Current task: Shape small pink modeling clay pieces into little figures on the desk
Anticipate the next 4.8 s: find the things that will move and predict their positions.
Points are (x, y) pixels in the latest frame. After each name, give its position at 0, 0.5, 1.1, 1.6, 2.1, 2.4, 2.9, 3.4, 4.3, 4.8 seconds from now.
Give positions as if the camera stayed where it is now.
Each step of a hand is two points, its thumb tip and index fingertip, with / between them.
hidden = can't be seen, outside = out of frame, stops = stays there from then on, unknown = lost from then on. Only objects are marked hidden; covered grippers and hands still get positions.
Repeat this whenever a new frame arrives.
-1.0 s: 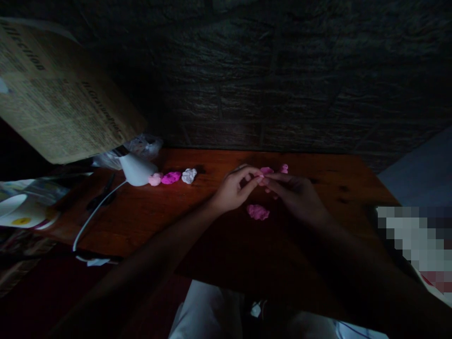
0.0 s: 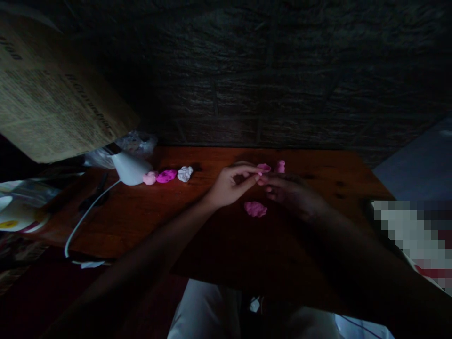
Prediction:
tiny pink clay bit: (260, 174) (263, 177) (261, 173) (261, 174) (260, 175) (259, 174) (261, 178) (252, 192) (251, 193) (253, 189)
left hand: (260, 178)/(266, 174) (261, 181)/(265, 178) (255, 171)/(255, 167) (258, 174)/(255, 165) (256, 168)/(259, 166) (258, 172)/(256, 168) (252, 157)/(241, 179) (251, 160)/(256, 170) (256, 164)/(254, 170) (257, 165)/(259, 169)
right hand: (260, 179)/(260, 180) (259, 181)/(263, 186) (264, 176)/(261, 175) (264, 175)/(262, 181) (261, 176)/(263, 184) (259, 177)/(260, 180) (257, 181)/(255, 182) (252, 194)/(249, 197) (251, 195)/(250, 198) (253, 192)/(249, 191)

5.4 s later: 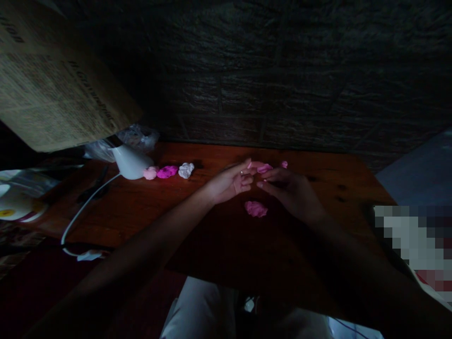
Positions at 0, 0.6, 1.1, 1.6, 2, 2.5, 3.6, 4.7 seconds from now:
tiny pink clay bit: (259, 182) (263, 176) (267, 172) stops
left hand: (255, 157)/(261, 165) (256, 161)/(252, 164) (258, 168)/(260, 163) (259, 171)/(263, 164) (258, 171)/(258, 165) (261, 175)/(259, 165) (260, 170)/(259, 166) (259, 170)/(257, 166)
right hand: (258, 184)/(258, 181) (260, 179)/(259, 173) (270, 173)/(267, 172) (272, 172)/(268, 172) (273, 172)/(268, 172) (273, 169)/(269, 169) (272, 170)/(268, 169) (274, 170)/(273, 173)

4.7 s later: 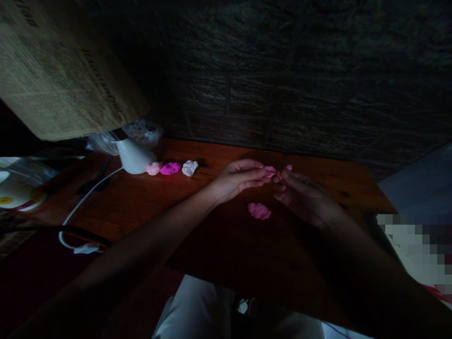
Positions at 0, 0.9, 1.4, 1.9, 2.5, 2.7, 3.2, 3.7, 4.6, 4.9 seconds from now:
small pink clay figure: (288, 168) (288, 168) (285, 172) (283, 172) (269, 179) (269, 179) (267, 181) (277, 178) (267, 184) (266, 185)
tiny pink clay bit: (270, 174) (259, 169) (265, 170) (265, 170) (265, 170) (265, 171) hidden hidden hidden hidden
left hand: (266, 171)/(264, 168) (262, 163)/(264, 166) (267, 172)/(269, 170) (266, 171)/(266, 169) (266, 172)/(266, 173) (265, 173)/(266, 173) (266, 175)/(267, 176) (266, 173)/(267, 174) (272, 181)/(272, 183) (270, 184)/(272, 183)
right hand: (282, 173)/(279, 176) (302, 167)/(298, 168) (284, 169)/(284, 171) (280, 168)/(281, 166) (270, 175)/(271, 170) (270, 175)/(270, 170) (268, 177)/(268, 172) (278, 173)/(278, 174) (271, 179)/(267, 180) (270, 180)/(266, 183)

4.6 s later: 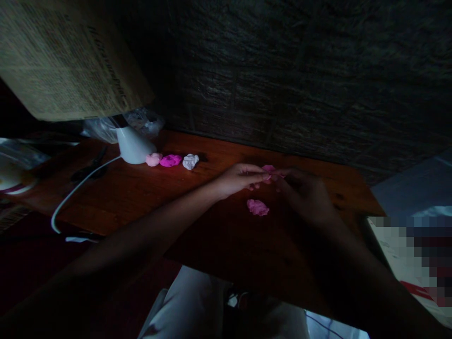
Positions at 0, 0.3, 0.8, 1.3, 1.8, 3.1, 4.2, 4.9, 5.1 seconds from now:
left hand: (272, 179)/(272, 181) (270, 182)/(272, 181) (270, 181)/(270, 183) (270, 178)/(270, 181) (270, 176)/(271, 174) (267, 168)/(261, 168) (269, 161)/(268, 172) (269, 163)/(268, 171) (269, 165)/(270, 170)
right hand: (272, 177)/(267, 178) (271, 178)/(266, 180) (273, 182)/(267, 182) (272, 179)/(268, 180) (274, 179)/(267, 179) (280, 169)/(276, 170) stops

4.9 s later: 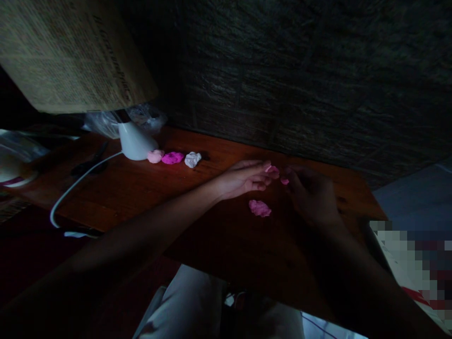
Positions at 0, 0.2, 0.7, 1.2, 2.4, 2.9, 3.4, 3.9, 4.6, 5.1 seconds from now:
small pink clay figure: (285, 178) (285, 179) (284, 178) (283, 178) (286, 176) (281, 174) (278, 174) stops
left hand: (273, 164)/(271, 172) (273, 166)/(273, 171) (277, 170)/(279, 172) (277, 173)/(277, 173) (274, 171)/(273, 169) (273, 172)/(272, 170) (272, 174)/(273, 170) stops
right hand: (285, 169)/(280, 170) (285, 168)/(280, 170) (284, 171)/(279, 171) (284, 170)/(278, 172) (281, 176)/(282, 177) (279, 178)/(276, 172) (277, 178)/(273, 173) stops

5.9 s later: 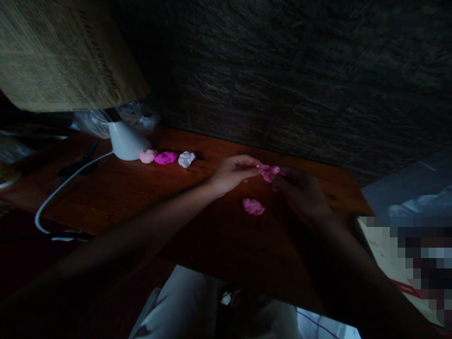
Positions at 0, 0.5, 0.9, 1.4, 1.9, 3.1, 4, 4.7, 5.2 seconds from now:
left hand: (265, 170)/(262, 166) (265, 172)/(265, 164) (267, 172)/(266, 164) (268, 173)/(268, 161) (264, 165)/(267, 157) (271, 179)/(274, 174) (266, 175)/(268, 173) (262, 175)/(268, 176) (265, 181)/(271, 176)
right hand: (268, 175)/(266, 172) (266, 176)/(264, 174) (264, 178)/(264, 175) (263, 179)/(263, 177) (263, 182)/(263, 179) (264, 183)/(262, 182) (265, 178)/(263, 176) stops

